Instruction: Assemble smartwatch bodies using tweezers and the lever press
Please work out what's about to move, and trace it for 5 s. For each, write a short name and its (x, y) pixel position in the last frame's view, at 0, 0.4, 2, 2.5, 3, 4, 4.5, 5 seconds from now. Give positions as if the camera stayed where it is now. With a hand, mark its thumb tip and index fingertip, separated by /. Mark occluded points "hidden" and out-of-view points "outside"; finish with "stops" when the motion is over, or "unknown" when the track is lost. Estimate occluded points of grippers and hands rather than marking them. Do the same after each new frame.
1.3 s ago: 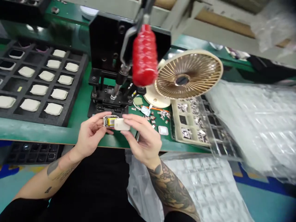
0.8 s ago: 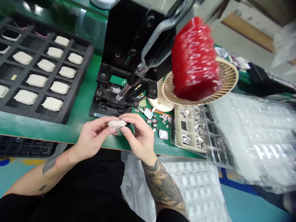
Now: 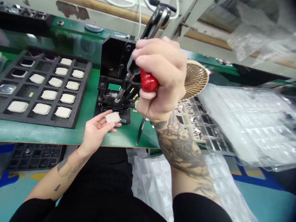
black tweezers: (141, 129) (141, 129) (141, 129) (141, 129) (138, 130) (141, 131) (146, 136) (146, 133)
press lever with red handle: (149, 75) hidden hidden hidden (167, 68) stops
smartwatch body: (113, 118) (107, 124) (113, 105) hidden hidden hidden hidden hidden
white watch back cover: (113, 117) (107, 123) (113, 105) hidden hidden hidden hidden hidden
smartwatch body with white back: hidden (114, 104) (23, 93) (29, 92) stops
smartwatch body: (7, 89) (7, 89) hidden hidden (104, 119) (119, 121) (118, 120) (116, 121)
left hand: (117, 122)/(112, 112) (111, 128)/(107, 118) (28, 94)/(26, 88) (11, 82)/(12, 85) (107, 131)/(106, 117) (121, 129)/(121, 118) stops
right hand: (154, 96)/(131, 60) (145, 107)/(131, 99) unknown

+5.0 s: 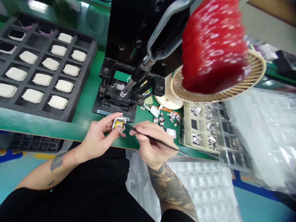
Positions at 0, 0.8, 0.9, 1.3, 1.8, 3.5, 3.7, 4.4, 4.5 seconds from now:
black tweezers: (155, 139) (143, 134) (158, 141) (171, 137) hidden hidden (144, 128) (144, 125) (144, 125)
smartwatch body: (118, 124) (117, 122) (116, 120) (112, 117) (113, 120) (121, 126) (118, 125) (120, 129) (120, 129)
left hand: (123, 129)/(124, 115) (121, 127)/(122, 112) (120, 125)/(120, 110) (114, 118)/(115, 108) (117, 122)/(114, 113) (124, 128)/(122, 123) (123, 128)/(118, 117) (123, 132)/(119, 125) (123, 132)/(120, 125)
right hand: (136, 132)/(137, 128) (135, 133)/(134, 130) (144, 135)/(145, 131) (168, 143)/(165, 142) (228, 146)/(238, 144) (187, 132)/(193, 128) (145, 133)/(139, 130) (199, 112)/(195, 110) (202, 111)/(200, 111)

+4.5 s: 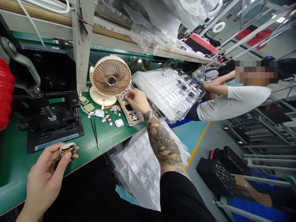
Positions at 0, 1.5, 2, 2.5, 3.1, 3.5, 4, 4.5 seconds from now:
smartwatch body: (68, 150) (63, 151) (62, 149) (61, 147) (60, 145) (62, 147) (57, 143) (45, 159)
white watch back cover: hidden hidden (146, 169) (150, 153) (56, 145) (58, 146) (53, 144) (41, 160)
right hand: (127, 98)/(126, 98) (78, 161)/(67, 154) (146, 170)/(144, 166) (149, 153)/(149, 148) (65, 147)/(57, 142) (68, 145)/(63, 140) (36, 138)/(22, 92) (50, 138)/(34, 137)

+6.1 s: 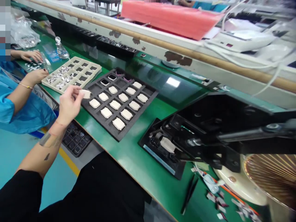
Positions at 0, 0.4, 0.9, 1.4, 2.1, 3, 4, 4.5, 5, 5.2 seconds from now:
black tweezers: (190, 193) (190, 193) (189, 194) outside (211, 217) (214, 209) (197, 201) stops
smartwatch body: (105, 82) (105, 82) hidden hidden (168, 175) (167, 170) (170, 182) (169, 184) (172, 187) (172, 188)
tiny flex-cable component: hidden hidden hidden hidden hidden hidden hidden outside (222, 217) (196, 202)
left hand: (86, 96)/(84, 90) (91, 88)/(94, 86) unknown

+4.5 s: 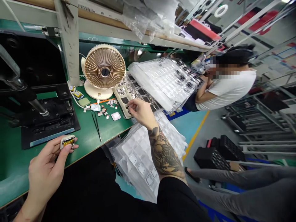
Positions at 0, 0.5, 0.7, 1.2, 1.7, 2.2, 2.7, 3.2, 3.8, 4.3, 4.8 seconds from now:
smartwatch body: (68, 142) (73, 141) (75, 140) (72, 144) (71, 143) (60, 141) hidden hidden (56, 139) stops
white watch back cover: hidden hidden hidden hidden hidden hidden (145, 163) (138, 155) (56, 146) (57, 138) (55, 139)
tiny flex-cable component: (127, 106) (89, 125) (75, 136) (68, 143) hidden hidden hidden hidden hidden hidden hidden
left hand: (71, 144)/(68, 136) (74, 142)/(76, 138) (74, 143)/(77, 139) (75, 143)/(77, 141) (73, 143)/(74, 146) (67, 145)/(64, 145) unknown
right hand: (131, 108)/(127, 106) (94, 127)/(89, 123) (77, 136)/(68, 135) (73, 140)/(65, 141) (72, 145)/(61, 141) (80, 157)/(75, 142) (143, 163)/(141, 161) (137, 156)/(134, 153) (63, 148)/(38, 150) (60, 144)/(42, 141) (56, 140)/(52, 138)

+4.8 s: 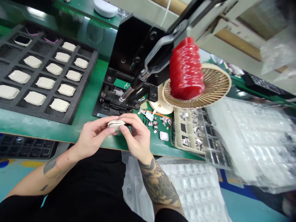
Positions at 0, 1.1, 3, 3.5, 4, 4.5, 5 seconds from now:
black tweezers: (143, 130) (143, 130) (143, 130) (143, 130) (149, 144) (153, 130) (147, 135)
smartwatch body: hidden (119, 104) outside outside hidden hidden hidden
white watch back cover: hidden (119, 103) outside outside hidden hidden hidden
smartwatch body: (116, 125) (104, 123) (119, 103) hidden hidden hidden hidden
white watch back cover: (117, 123) (105, 122) (119, 102) hidden hidden hidden hidden
smartwatch body: (22, 41) (22, 41) (22, 41) (56, 74) (104, 122) (121, 126) (121, 126)
left hand: (116, 128)/(119, 118) (110, 131)/(104, 118) (1, 68)/outside unknown
right hand: (120, 125)/(118, 121) (151, 111)/(141, 95) unknown

